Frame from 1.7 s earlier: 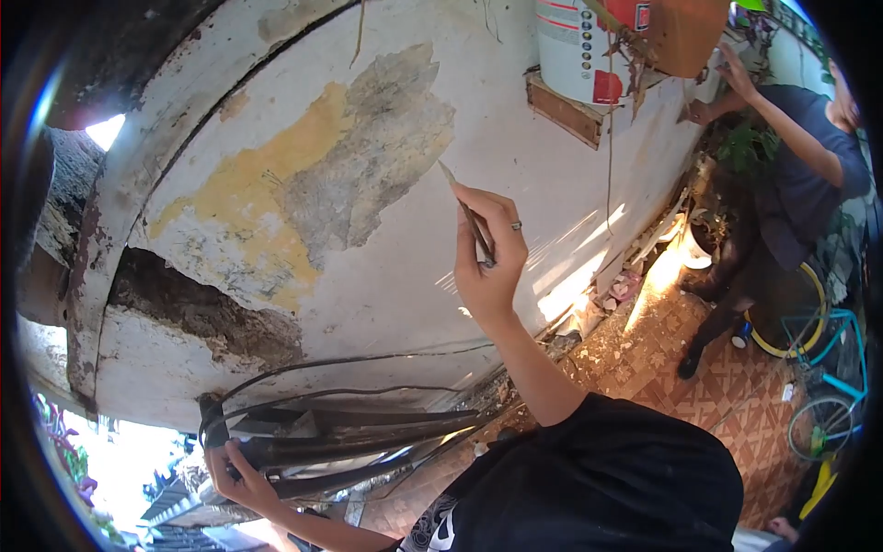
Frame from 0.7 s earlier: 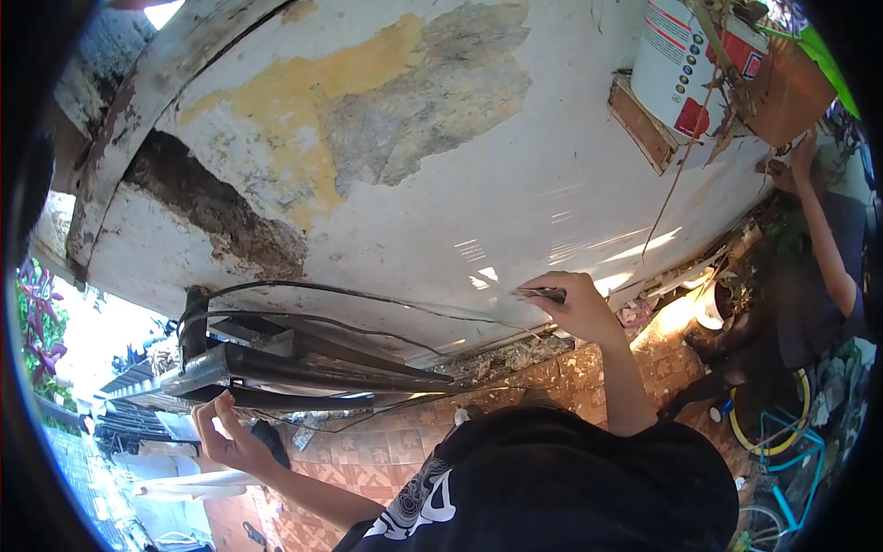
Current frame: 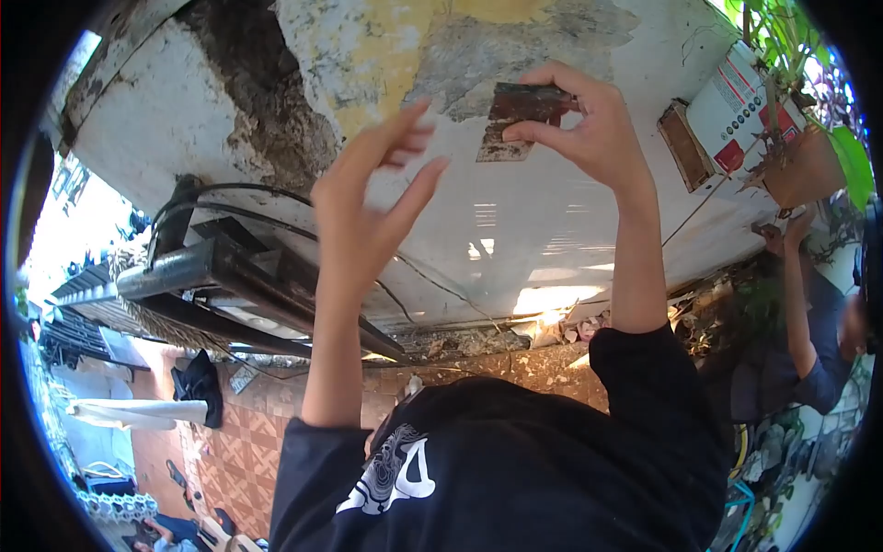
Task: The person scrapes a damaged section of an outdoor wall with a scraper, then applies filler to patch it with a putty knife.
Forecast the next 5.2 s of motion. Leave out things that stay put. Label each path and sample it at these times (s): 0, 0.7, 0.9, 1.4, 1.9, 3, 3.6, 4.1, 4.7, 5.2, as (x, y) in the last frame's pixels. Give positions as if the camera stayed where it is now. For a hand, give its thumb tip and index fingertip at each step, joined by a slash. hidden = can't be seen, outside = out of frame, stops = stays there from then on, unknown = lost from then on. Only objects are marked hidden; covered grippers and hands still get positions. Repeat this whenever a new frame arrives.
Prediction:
flat rusty metal scraper: (519, 119) (503, 71) (502, 78) (509, 86) (515, 88) (518, 91) (504, 84) (492, 108) (507, 104) (520, 104)
left hand: (433, 164)/(428, 121) (473, 84)/(468, 71) (471, 88)/(467, 74) (473, 95)/(473, 80) (477, 95)/(479, 80) (485, 110)/(487, 94) (469, 93)/(465, 80) (460, 113)/(464, 96) (460, 114)/(475, 97) (476, 117)/(486, 101)
right hand: (516, 131)/(519, 91) (514, 73)/(526, 63) (514, 76)/(525, 65) (514, 85)/(523, 73) (521, 86)/(530, 74) (522, 102)/(527, 84) (511, 91)/(531, 82) (504, 104)/(518, 92) (511, 107)/(515, 98) (527, 117)/(527, 83)

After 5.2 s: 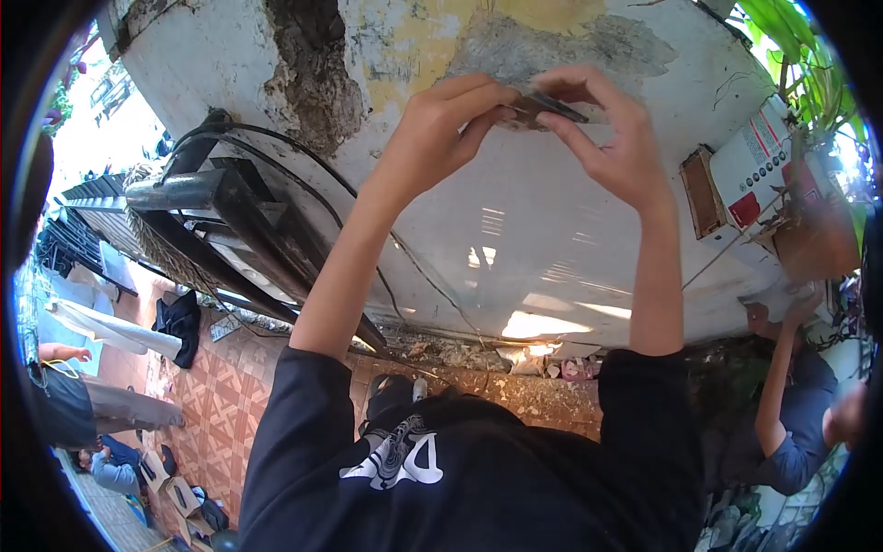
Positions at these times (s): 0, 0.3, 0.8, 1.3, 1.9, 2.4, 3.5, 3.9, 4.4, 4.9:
flat rusty metal scraper: (541, 108) (555, 233) (497, 312) (471, 276) (532, 214) (431, 168) (519, 107) (524, 130) (524, 134) (521, 139)
left hand: (497, 113)/(509, 99) (512, 232)/(529, 224) (462, 309)/(480, 304) (345, 255)/(348, 224) (178, 177)/(177, 168) (368, 202)/(383, 173) (478, 110)/(485, 93) (474, 119)/(492, 107) (473, 124)/(493, 112) (471, 126)/(492, 114)
right hand: (545, 121)/(551, 88) (533, 263)/(530, 208) (475, 316)/(465, 290) (483, 266)/(490, 247) (522, 222)/(551, 205) (467, 183)/(474, 161) (514, 118)/(531, 111) (526, 136)/(520, 118) (531, 141)/(525, 125) (533, 144)/(523, 130)

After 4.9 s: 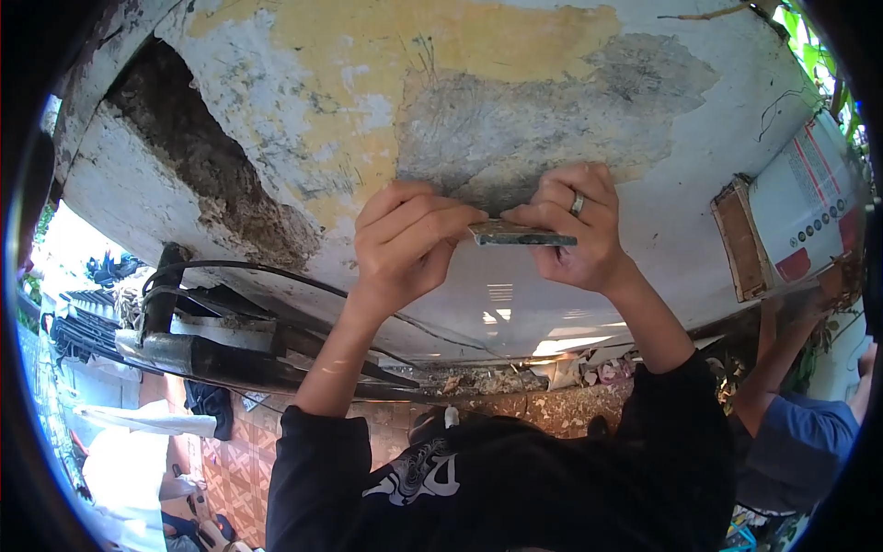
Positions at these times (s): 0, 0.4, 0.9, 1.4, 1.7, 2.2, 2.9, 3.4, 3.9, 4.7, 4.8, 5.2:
flat rusty metal scraper: (517, 233) (507, 219) (505, 221) (505, 213) (507, 226) (507, 224) (507, 221) (495, 228) (493, 352) (432, 419) (467, 399) (416, 253)
left hand: (449, 225)/(472, 214) (444, 222)/(462, 210) (445, 226)/(461, 208) (452, 227)/(456, 213) (448, 237)/(458, 223) (451, 232)/(456, 226) (454, 234)/(462, 226) (453, 242)/(458, 237) (443, 339)/(472, 338) (374, 434)/(388, 437) (334, 467)/(340, 479) (183, 383)/(175, 375)
right hand: (533, 228)/(517, 221) (509, 225)/(513, 213) (506, 228)/(508, 214) (504, 226)/(515, 213) (507, 235)/(514, 221) (506, 234)/(515, 216) (503, 236)/(512, 213) (511, 241)/(513, 222) (526, 378)/(512, 315) (429, 418)/(448, 397) (451, 399)/(488, 368) (412, 254)/(468, 231)

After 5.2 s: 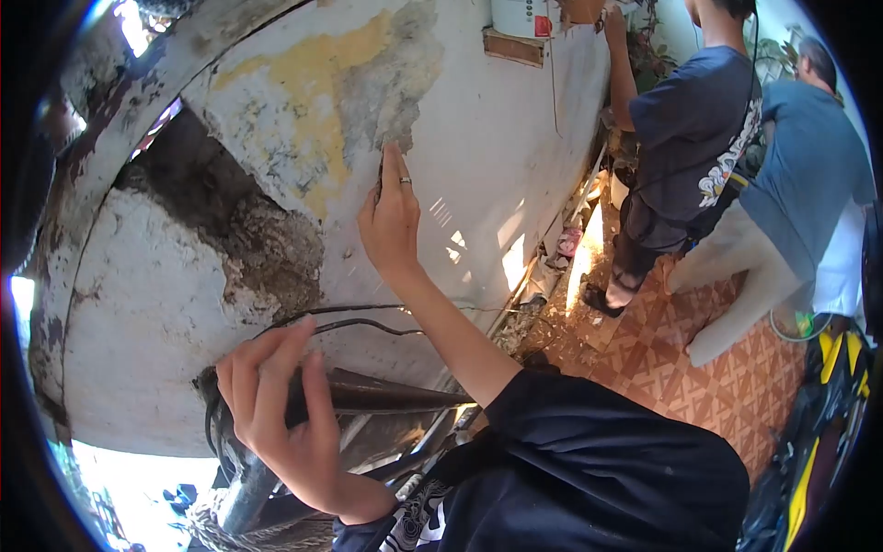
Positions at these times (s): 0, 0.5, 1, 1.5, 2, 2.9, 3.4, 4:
flat rusty metal scraper: (381, 179) (392, 151) (397, 154) (413, 151) (425, 174) (412, 135) (427, 150) (416, 148)
left hand: (313, 359)/(305, 329) (319, 346)/(317, 322) (300, 335)/(297, 322) (292, 334)/(290, 323) (295, 333)/(290, 321) (298, 319)/(293, 316) (291, 321)/(285, 321) (288, 313)/(279, 310)
right hand: (379, 184)/(395, 140) (386, 173)/(407, 128) (393, 179)/(411, 131) (407, 162)/(414, 134) (420, 179)/(423, 146) (401, 147)/(409, 121) (424, 165)/(421, 138) (408, 165)/(413, 135)

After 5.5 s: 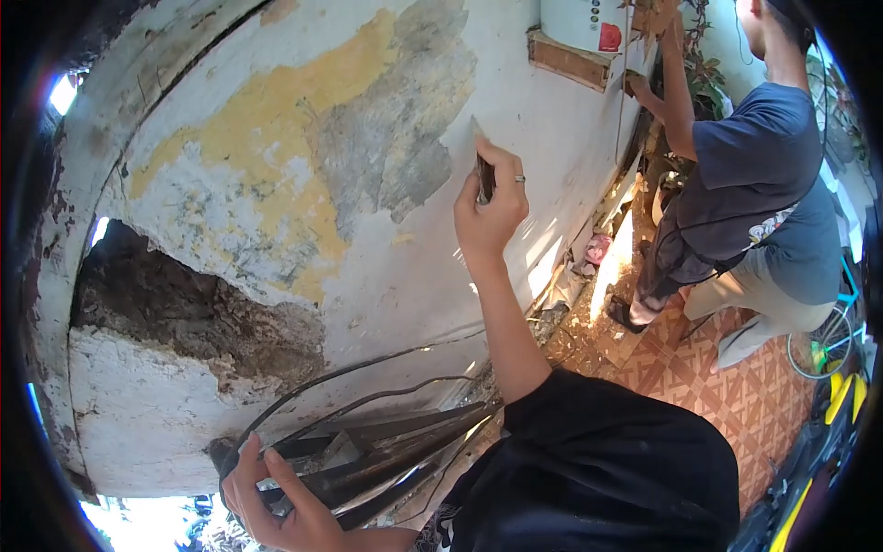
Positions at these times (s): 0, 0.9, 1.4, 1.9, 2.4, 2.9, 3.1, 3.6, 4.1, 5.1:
flat rusty metal scraper: (483, 163) (436, 184) (492, 151) (445, 190) (455, 175) (451, 199) (455, 176) (466, 151) (439, 200) (464, 160)
left hand: (263, 455)/(245, 439) (282, 455)/(265, 439) (275, 451)/(259, 436) (278, 454)/(264, 439) (270, 449)/(251, 433) (272, 454)/(255, 437) (271, 454)/(253, 438) (265, 453)/(248, 440) (276, 451)/(261, 436) (258, 445)/(246, 435)
right hand: (479, 174)/(485, 143) (428, 197)/(438, 149) (484, 165)/(491, 128) (440, 210)/(442, 163) (448, 188)/(459, 142) (445, 209)/(443, 171) (457, 182)/(448, 148) (462, 164)/(460, 128) (432, 211)/(438, 176) (448, 163)/(456, 132)

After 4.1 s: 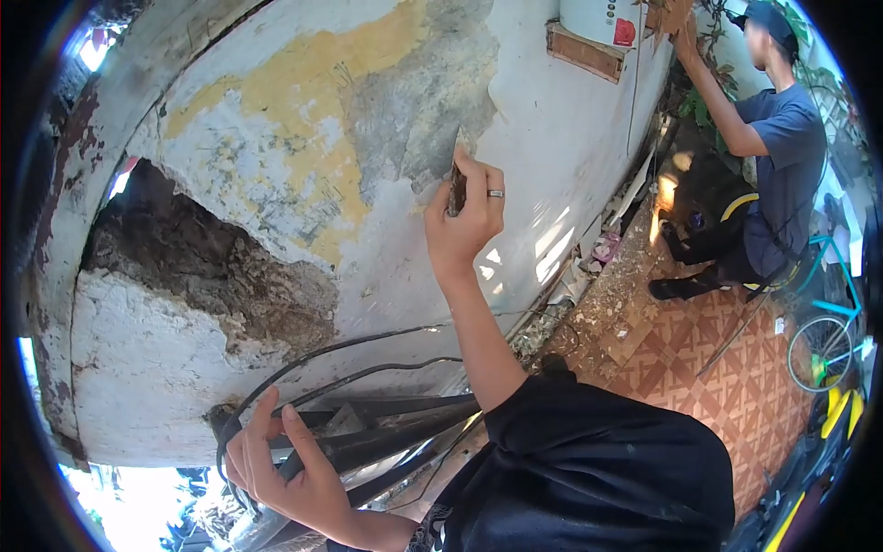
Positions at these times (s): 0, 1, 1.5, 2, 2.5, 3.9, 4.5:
flat rusty metal scraper: (458, 174) (484, 137) (498, 111) (504, 125) (540, 78) (521, 70) (501, 88)
left hand: (281, 412)/(267, 396) (264, 401)/(252, 392) (256, 405)/(243, 396) (266, 411)/(253, 398) (254, 409)/(239, 397) (252, 422)/(248, 407) (254, 429)/(256, 417)
right hand: (451, 185)/(459, 151) (469, 140)/(478, 110) (484, 111)/(496, 79) (492, 131)/(498, 103) (530, 84)/(533, 59) (521, 82)/(522, 47) (487, 114)/(501, 58)

